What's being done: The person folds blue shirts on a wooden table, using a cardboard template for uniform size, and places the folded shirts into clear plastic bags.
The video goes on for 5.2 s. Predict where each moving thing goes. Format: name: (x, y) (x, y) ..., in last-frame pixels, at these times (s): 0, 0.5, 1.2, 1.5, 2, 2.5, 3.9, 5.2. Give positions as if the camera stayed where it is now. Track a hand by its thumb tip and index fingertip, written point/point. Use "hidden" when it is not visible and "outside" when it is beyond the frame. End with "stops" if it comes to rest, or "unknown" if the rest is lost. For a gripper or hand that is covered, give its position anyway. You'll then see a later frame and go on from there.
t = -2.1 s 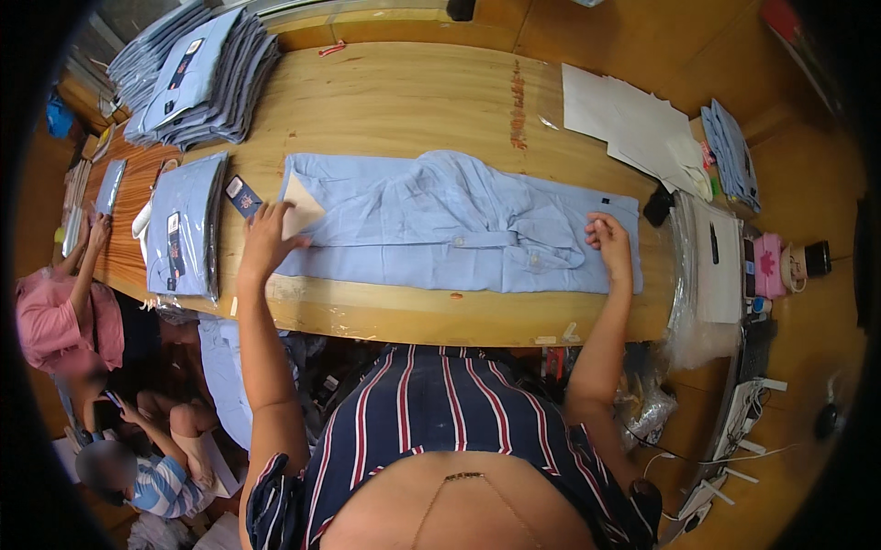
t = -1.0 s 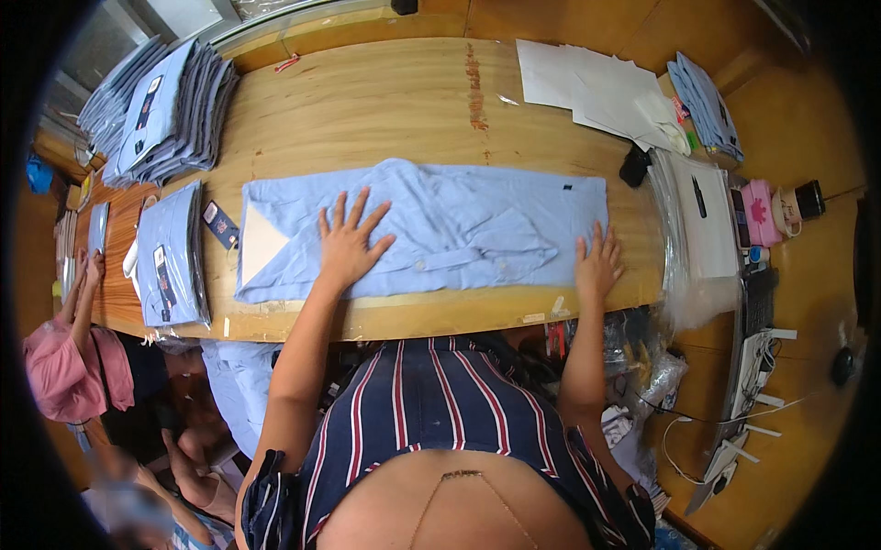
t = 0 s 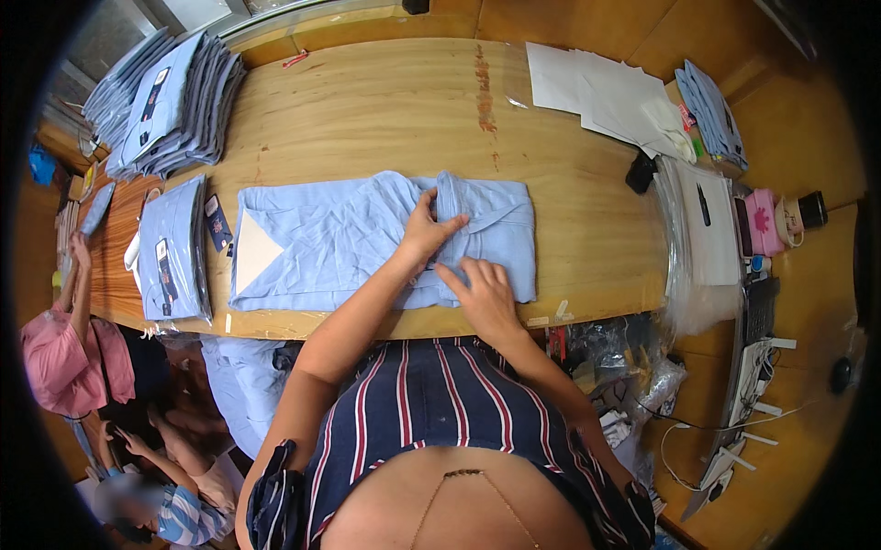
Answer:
light blue shirt: (385, 243) (385, 239) (384, 241) (389, 246) (386, 243) (386, 242) (441, 226) (439, 225)
left hand: (459, 212)/(444, 188) (508, 187)/(508, 177) (537, 205)/(534, 186) (523, 291)/(524, 250) (476, 268)/(476, 258) (511, 295)/(525, 263) (375, 168)/(360, 171) (384, 169)/(360, 166)
right hand: (466, 288)/(450, 265) (540, 215)/(537, 205) (548, 261)/(550, 258) (541, 220)/(534, 211) (515, 211)/(508, 204) (524, 223)/(502, 202) (473, 145)/(482, 139) (460, 154)/(477, 139)

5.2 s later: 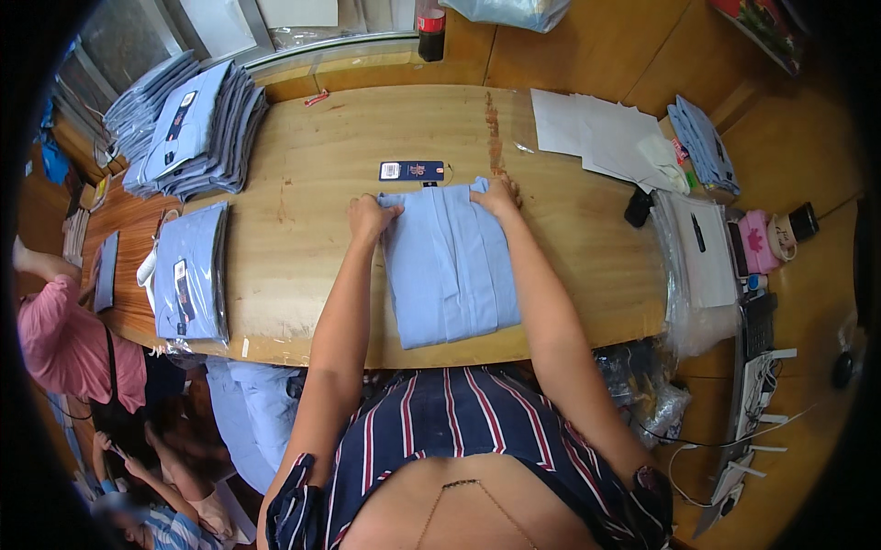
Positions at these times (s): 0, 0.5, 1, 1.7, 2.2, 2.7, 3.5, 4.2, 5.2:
light blue shirt: (449, 264) (478, 160) (484, 235) (567, 249) (717, 134) (707, 144) stops
light blue shirt: hidden hidden (606, 521) (606, 521) (606, 521) (606, 521) (606, 521) (590, 532) (509, 433)
left hand: (401, 210)/(377, 206) (411, 190)/(412, 152) (473, 330)/(491, 318) (430, 226)/(418, 199) (441, 234)/(430, 214) (437, 225)/(425, 205) (485, 230)/(496, 212) (476, 221)/(482, 204) (534, 443)/(541, 430)
right hand: (470, 196)/(486, 182) (564, 175)/(554, 151) (539, 307)/(529, 297) (620, 266)/(609, 261) (726, 166)/(729, 170) (751, 301)/(762, 293) outside outside (567, 501)/(574, 496)

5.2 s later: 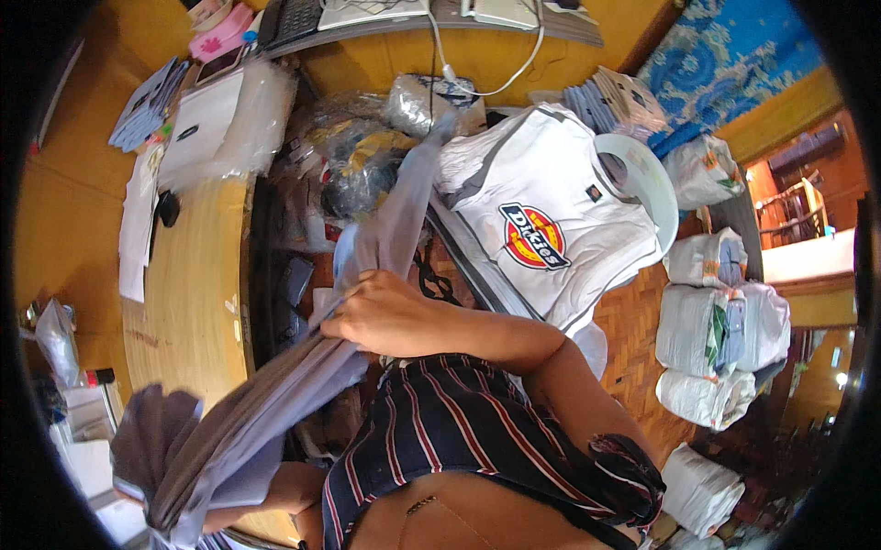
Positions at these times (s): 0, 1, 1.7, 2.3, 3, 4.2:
light blue shirt: (296, 378) (194, 369) (240, 348) (199, 389) (193, 376) (193, 378)
left hand: (198, 424)/(175, 427) (121, 468)/(111, 468) (197, 442)/(186, 444) (251, 452)/(241, 453) (218, 449)/(214, 449) (211, 464)/(208, 464)
right hand: (359, 336)/(350, 326) (96, 198)/(90, 190) (181, 312)/(173, 293) (223, 432)/(218, 435) (203, 421)/(197, 420) (203, 422)/(192, 419)

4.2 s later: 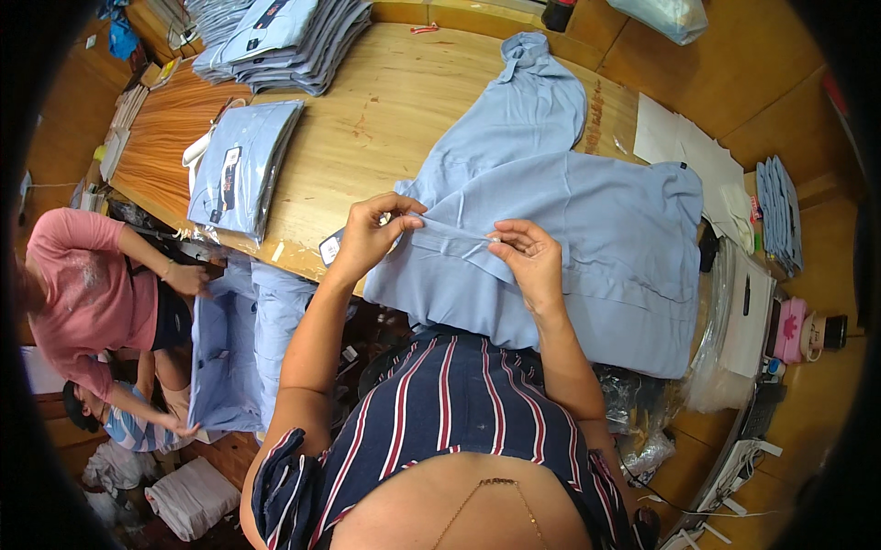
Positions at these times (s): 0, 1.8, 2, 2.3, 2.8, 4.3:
light blue shirt: (544, 241) (607, 88) (758, 61) (573, 143) (546, 195) (524, 215)

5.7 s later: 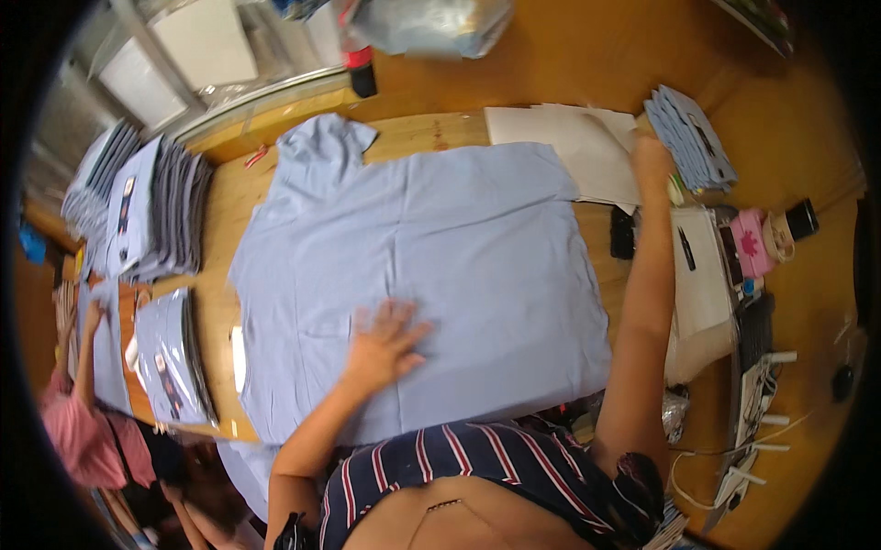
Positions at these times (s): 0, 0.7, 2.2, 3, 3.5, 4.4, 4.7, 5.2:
light blue shirt: (413, 289) (418, 324) (409, 282) (416, 346) (395, 356) (356, 388) (366, 399) (367, 389)
beige cardboard template: (613, 131) (313, 352) (305, 393) stops
left hand: (408, 352)/(410, 319) (274, 411)/(256, 396) (255, 219)/(246, 217) (281, 402)/(275, 370) (292, 415)/(278, 388) (286, 408)/(266, 379) (283, 407)/(267, 378) (282, 391)/(271, 366)
right hand: (632, 150)/(635, 151) (404, 355)/(404, 332) (549, 147)/(538, 139) (611, 330)/(608, 318) (492, 270)/(478, 255) (400, 516)/(386, 502) outside/(385, 544) (448, 417)/(443, 405)

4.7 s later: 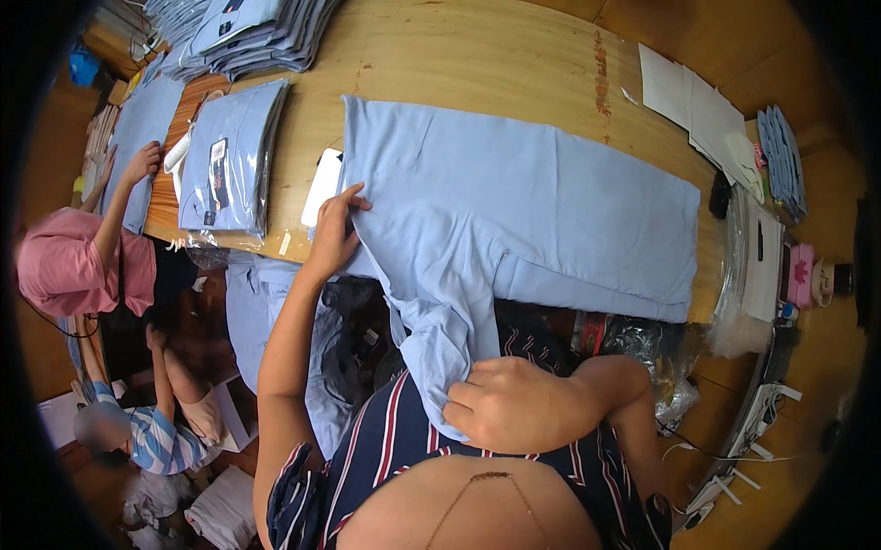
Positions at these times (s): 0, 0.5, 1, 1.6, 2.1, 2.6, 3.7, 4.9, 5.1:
light blue shirt: (509, 220) (513, 210) (522, 208) (517, 205) (521, 209) (533, 212) (533, 232) (555, 200) (569, 199)
left hand: (358, 228)/(361, 184) (369, 207)/(371, 174) (394, 126)/(385, 122) (393, 123)/(390, 121) (392, 116)/(387, 115) (438, 143)/(431, 109) (390, 306)/(384, 291) (373, 84)/(366, 66) (534, 167)/(545, 131)
right hand: (472, 427)/(470, 413) (597, 264)/(590, 253) (646, 176)/(653, 169) (639, 168)/(647, 167) (641, 169)/(650, 163) (610, 180)/(634, 154) (632, 342)/(633, 336) (688, 195)/(694, 197) (694, 203)/(708, 195)

